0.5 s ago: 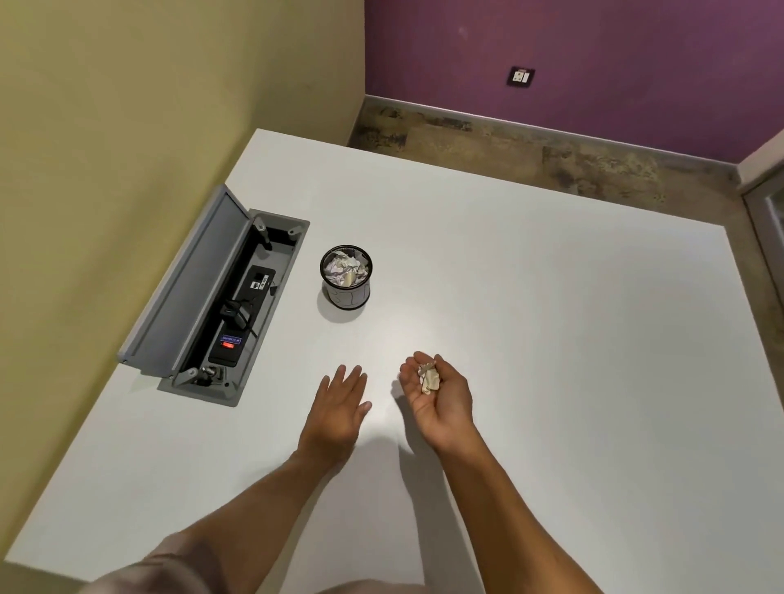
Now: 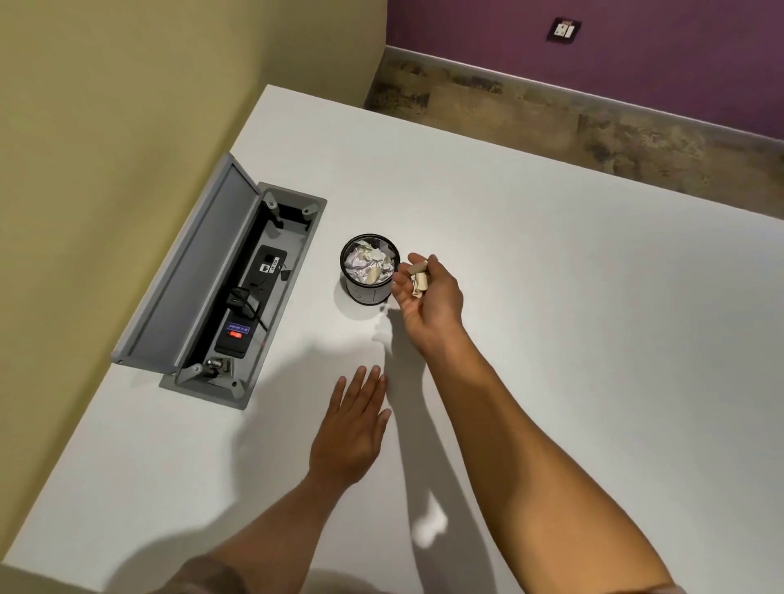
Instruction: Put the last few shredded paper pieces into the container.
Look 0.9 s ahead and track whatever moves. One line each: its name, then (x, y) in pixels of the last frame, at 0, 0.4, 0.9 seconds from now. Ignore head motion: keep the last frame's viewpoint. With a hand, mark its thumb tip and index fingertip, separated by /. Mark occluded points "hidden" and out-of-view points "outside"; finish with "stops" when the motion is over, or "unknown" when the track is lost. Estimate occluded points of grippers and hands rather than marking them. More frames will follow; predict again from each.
small bunch of shredded paper pieces: (419, 279) (381, 241) hidden
right hand: (426, 261)/(408, 261) (394, 219)/(370, 226) (371, 257)/(370, 244)

